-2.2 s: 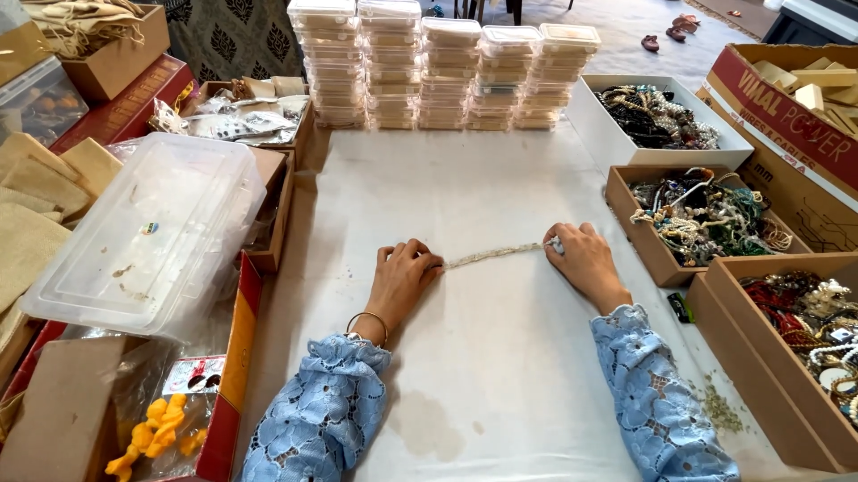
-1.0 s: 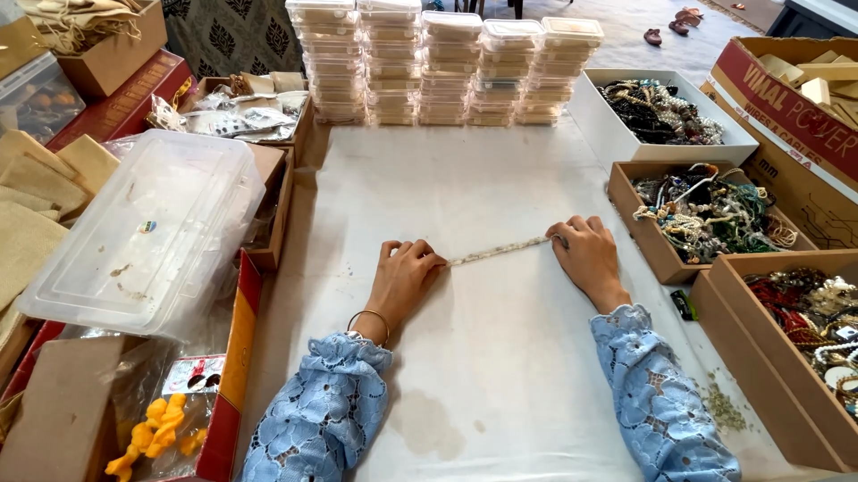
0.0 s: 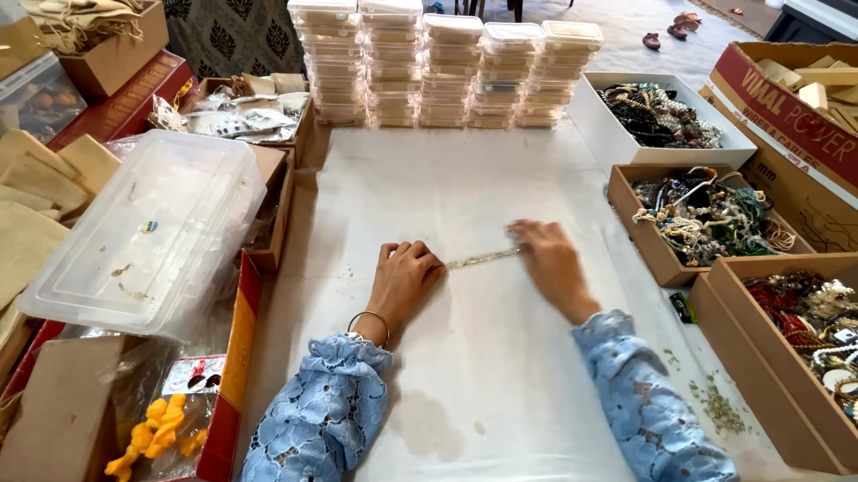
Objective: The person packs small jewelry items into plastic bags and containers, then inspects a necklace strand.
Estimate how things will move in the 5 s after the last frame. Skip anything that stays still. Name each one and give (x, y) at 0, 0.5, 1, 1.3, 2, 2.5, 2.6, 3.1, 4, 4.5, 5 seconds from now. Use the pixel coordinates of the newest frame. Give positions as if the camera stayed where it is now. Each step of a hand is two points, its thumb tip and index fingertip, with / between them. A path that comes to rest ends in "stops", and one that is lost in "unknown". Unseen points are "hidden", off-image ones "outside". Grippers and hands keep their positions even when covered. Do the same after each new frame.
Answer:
pale green beaded necklace strand: (495, 256) (501, 251) (482, 256) (500, 250) (500, 251) (493, 251) (496, 251) (498, 253) (530, 243) (498, 252) (494, 253)
small white cloth: (517, 245) (555, 240) (493, 258) (527, 244) (535, 245) (536, 241) (545, 236) (552, 243) (473, 263) (548, 243) (522, 249)
right hand: (522, 249)/(510, 231) (559, 244)/(547, 236) (510, 263)/(488, 250) (535, 244)/(521, 229) (541, 247)/(523, 229) (546, 250)/(527, 235) (551, 246)/(538, 228) (550, 248)/(549, 239) (488, 269)/(472, 238) (554, 243)/(540, 227) (534, 258)/(513, 241)

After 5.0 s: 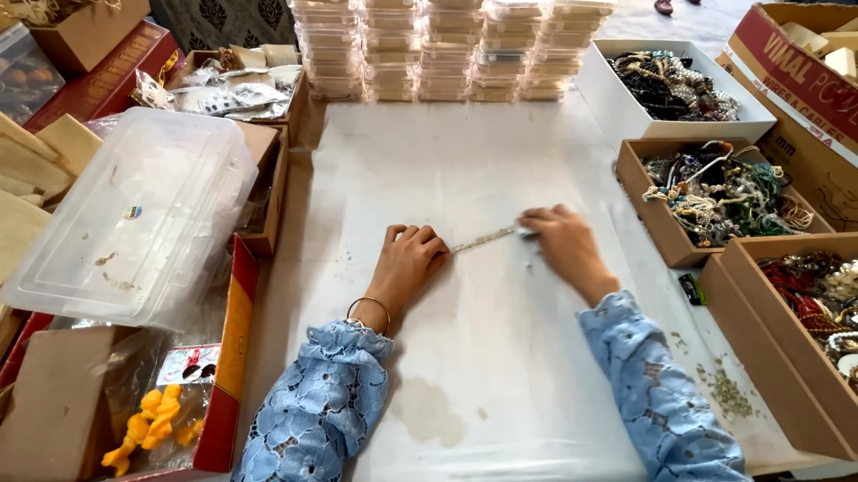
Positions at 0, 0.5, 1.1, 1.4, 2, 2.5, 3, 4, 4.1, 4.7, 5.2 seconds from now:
pale green beaded necklace strand: (496, 236) (510, 230) (477, 243) (500, 234) (523, 231) (526, 233) (517, 236) (524, 232) (524, 232) (527, 236) (486, 245)
small white cloth: (526, 232) (462, 263) (486, 241) (537, 230) (616, 230) stops
left hand: (446, 253)/(439, 254) (445, 252)/(440, 251) (446, 252)/(439, 253) (445, 251)/(438, 252) (448, 253)/(440, 252) (448, 254)/(440, 253) (450, 256)/(440, 254) (453, 255)/(444, 251) (453, 254)/(444, 249) (451, 255)/(443, 251) (480, 228)/(483, 237)
right hand: (538, 240)/(516, 223) (478, 263)/(456, 240) (498, 247)/(484, 228) (547, 234)/(533, 225) (476, 254)/(470, 234) (471, 254)/(472, 250) (472, 252)/(470, 245) (474, 254)/(465, 236) (473, 255)/(464, 235) (477, 256)/(458, 231) (484, 240)/(488, 228)

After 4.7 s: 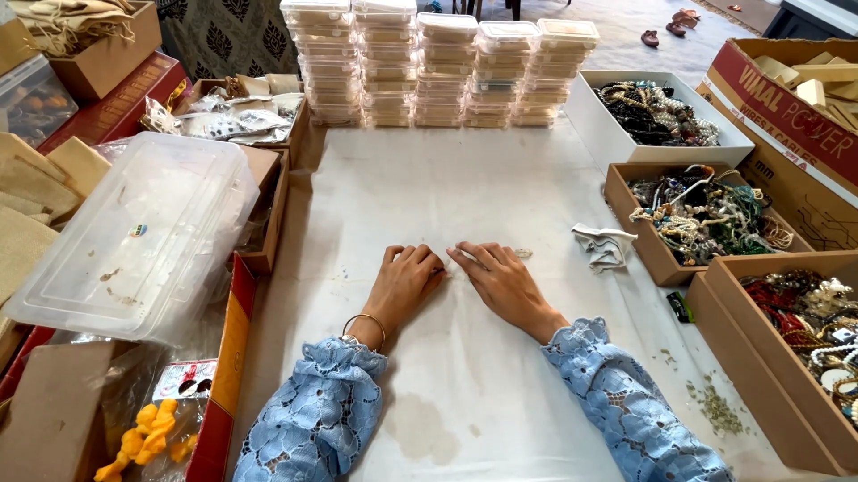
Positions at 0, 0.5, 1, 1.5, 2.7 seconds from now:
pale green beaded necklace strand: (516, 253) (477, 262) (476, 245) (472, 246) (466, 241)
left hand: (444, 272)/(436, 269) (471, 245)/(475, 255) (462, 238)/(470, 235) (460, 239)/(462, 228) (425, 231)/(426, 216)
right hand: (469, 273)/(449, 248) (475, 257)/(479, 246) (479, 257)/(483, 239) (481, 262)/(478, 248) (491, 250)/(489, 237)

